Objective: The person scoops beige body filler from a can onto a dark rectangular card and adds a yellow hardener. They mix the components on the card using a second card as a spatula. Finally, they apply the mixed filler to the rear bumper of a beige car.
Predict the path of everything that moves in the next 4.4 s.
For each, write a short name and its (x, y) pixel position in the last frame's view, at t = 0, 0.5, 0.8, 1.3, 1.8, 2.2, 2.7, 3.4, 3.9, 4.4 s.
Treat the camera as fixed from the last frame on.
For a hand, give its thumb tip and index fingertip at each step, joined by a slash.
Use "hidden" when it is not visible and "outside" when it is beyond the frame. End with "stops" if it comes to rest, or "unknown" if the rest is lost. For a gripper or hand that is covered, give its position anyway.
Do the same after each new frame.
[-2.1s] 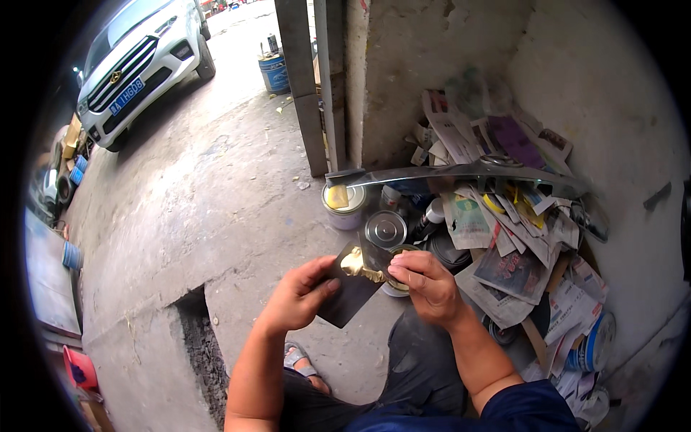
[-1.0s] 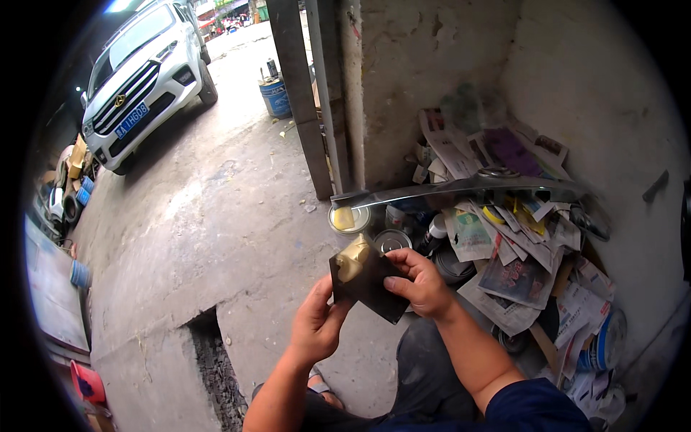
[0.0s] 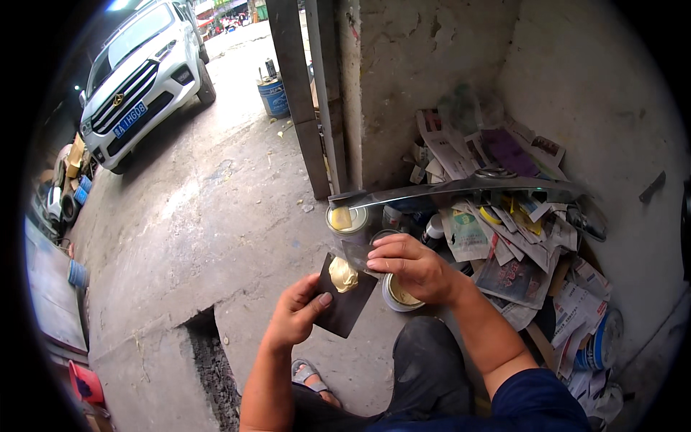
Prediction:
dark rectangular mixing card: (343, 296) (318, 269) (317, 265) (308, 261) (302, 258) (317, 265) (312, 264) (337, 273) (313, 261) (328, 278)
dark glossy spatula card: (362, 251) (356, 260) (359, 275) (356, 273) (357, 254) (365, 259) (343, 264) (377, 279) (366, 274) (365, 249)
left hand: (327, 297)/(333, 272) (321, 276)/(312, 255) (312, 275)/(303, 254) (312, 275)/(302, 256) (297, 271)/(286, 252) (309, 269)/(302, 252) (306, 269)/(298, 252) (326, 274)/(326, 252) (315, 283)/(304, 250) (323, 289)/(325, 264)
right hand: (397, 267)/(375, 265) (375, 280)/(363, 246) (370, 292)/(355, 264) (371, 292)/(355, 262) (377, 274)/(365, 250) (385, 287)/(376, 252) (378, 290)/(350, 270) (372, 270)/(363, 262) (374, 271)/(377, 252) (376, 250)/(369, 224)

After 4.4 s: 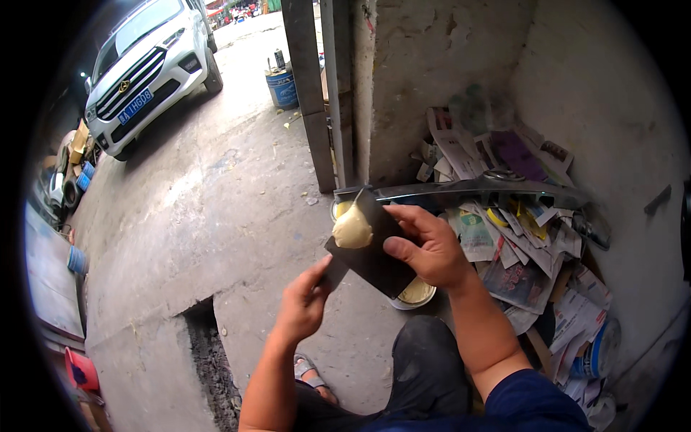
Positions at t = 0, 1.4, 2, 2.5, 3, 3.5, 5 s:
dark rectangular mixing card: (334, 273) (327, 262) (338, 281) (304, 291) (304, 342) (301, 302) (334, 271)
dark glossy spatula card: (376, 246) (370, 280) (380, 260) (392, 256) (335, 291) (341, 269) (368, 274)
left hand: (328, 284)/(331, 259) (326, 283)/(327, 253) (325, 288)/(330, 270) (295, 298)/(315, 288) (293, 302)/(327, 290) (294, 288)/(326, 273) (333, 294)/(336, 264)
right hand: (387, 249)/(381, 221) (379, 282)/(377, 260) (404, 274)/(393, 259) (400, 263)/(393, 236) (350, 281)/(334, 250) (352, 266)/(345, 252) (374, 267)/(371, 245)

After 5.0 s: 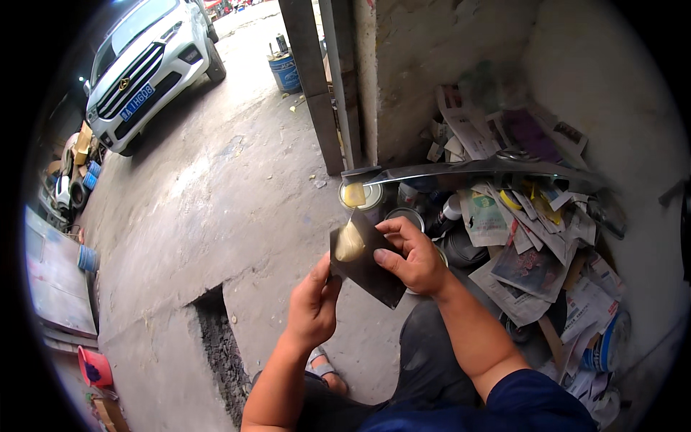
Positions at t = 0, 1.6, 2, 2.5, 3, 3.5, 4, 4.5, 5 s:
dark rectangular mixing card: (337, 259) (287, 274) (258, 280) (226, 324) (229, 314) (255, 300) (259, 294) (264, 298) (288, 287)
dark glossy spatula card: (373, 262) (297, 244) (264, 254) (230, 294) (232, 285) (261, 271) (265, 265) (270, 269) (291, 252)
round metal can lid: (405, 219) (405, 219) (405, 219) (403, 226) (405, 225) (422, 264) stops
white hardener tube: hidden (451, 318) (451, 318) (451, 318) (451, 318) (451, 318) (451, 318) (450, 312) (447, 296)
left hand: (336, 284)/(338, 252) (275, 281)/(272, 257) (249, 287)/(247, 264) (222, 331)/(212, 309) (222, 322)/(215, 300) (247, 306)/(239, 282) (250, 302)/(247, 278) (256, 305)/(250, 281) (281, 293)/(277, 275)
right hand: (379, 255)/(375, 231) (461, 320)/(460, 326) (430, 305)/(431, 305) (390, 234)/(391, 230) (428, 233)/(432, 236) (443, 278)/(446, 279) (454, 292)/(459, 294) (446, 319)/(453, 310) (451, 289)/(455, 281)

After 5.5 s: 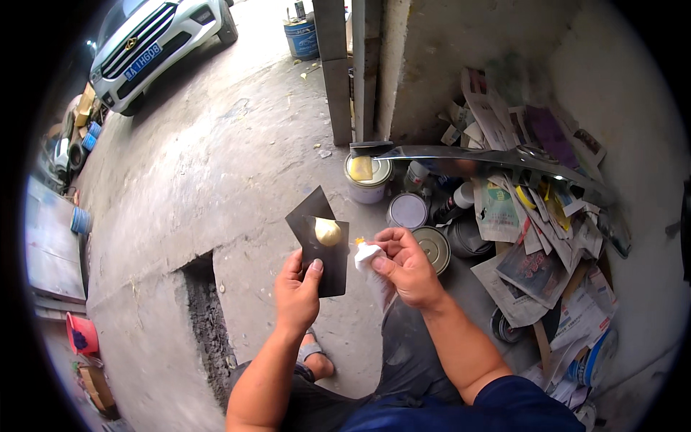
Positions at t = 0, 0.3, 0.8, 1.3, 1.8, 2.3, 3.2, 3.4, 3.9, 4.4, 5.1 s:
dark rectangular mixing card: (325, 257) (327, 256) (332, 254) (337, 256) (338, 255) (338, 258) (305, 263) (297, 259) (204, 285) hidden hidden
dark glossy spatula card: (311, 214) (314, 211) (320, 209) (323, 211) (325, 212) (324, 213) (304, 216) (299, 213) (202, 227) hidden hidden
white hardener tube: (373, 270) (355, 271) (344, 271) (337, 276) (327, 275) (325, 270) (415, 249) (420, 247) (417, 252) (417, 252) hidden
left hand: (318, 262)/(318, 245) (321, 262)/(320, 244) (323, 261)/(323, 244) (327, 263)/(326, 246) (328, 263)/(329, 246) (328, 262)/(329, 245) (296, 264)/(297, 246) (288, 262)/(291, 244) (193, 289)/(198, 265) unknown
right hand: (376, 261)/(376, 240) (365, 255)/(360, 228) (370, 247)/(360, 236) (369, 247)/(364, 243) (366, 247)/(363, 247) (367, 242)/(363, 239) (421, 257)/(425, 250) (421, 274)/(426, 264) (402, 376)/(417, 367) (120, 271)/(160, 288) unknown

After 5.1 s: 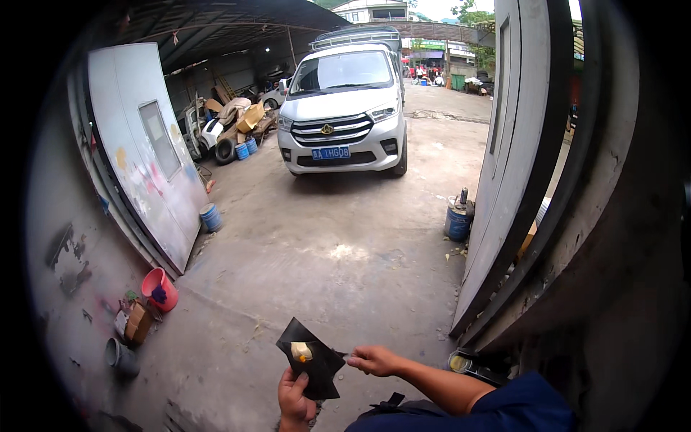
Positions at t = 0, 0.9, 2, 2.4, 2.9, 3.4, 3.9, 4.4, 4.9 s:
dark rectangular mixing card: (311, 372) outside outside outside outside outside outside outside outside
dark glossy spatula card: (310, 346) outside outside outside outside outside outside outside outside
left hand: (306, 374)/(303, 359) outside outside outside outside outside outside outside outside
right hand: (348, 360)/(357, 365) outside outside outside outside outside outside outside outside

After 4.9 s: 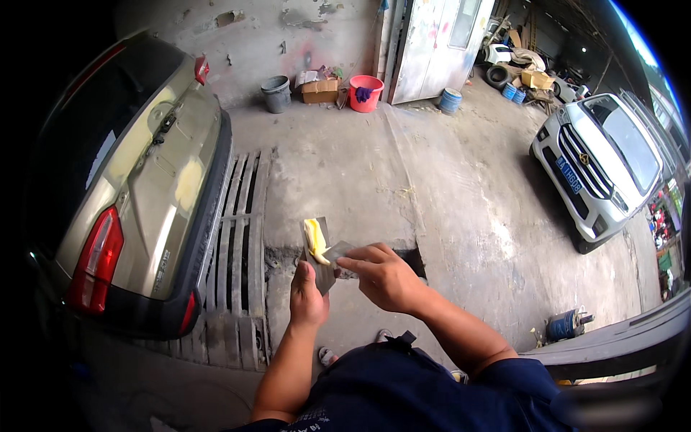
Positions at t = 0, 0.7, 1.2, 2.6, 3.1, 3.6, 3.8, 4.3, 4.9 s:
dark rectangular mixing card: (318, 256) (330, 283) (338, 263) (332, 288) (323, 268) (337, 291) (322, 264) (323, 262) (331, 278)
dark glossy spatula card: (343, 259) (360, 236) (373, 258) (352, 239) (364, 272) (355, 250) (394, 246) (396, 269) (377, 243)
left hand: (303, 261)/(321, 243) (289, 271)/(336, 255) (336, 275)/(340, 251) (295, 274)/(340, 263) (323, 269)/(337, 242) (297, 280)/(347, 271) (303, 269)/(326, 244) (313, 279)/(314, 238) (299, 269)/(339, 260)
right hand: (367, 276)/(342, 258) (394, 255)/(368, 241) (381, 249)/(371, 223) (385, 259)/(357, 248) (369, 265)/(360, 242) (386, 267)/(359, 254) (411, 245)/(402, 222) (403, 267)/(394, 245) (400, 261)/(383, 236)

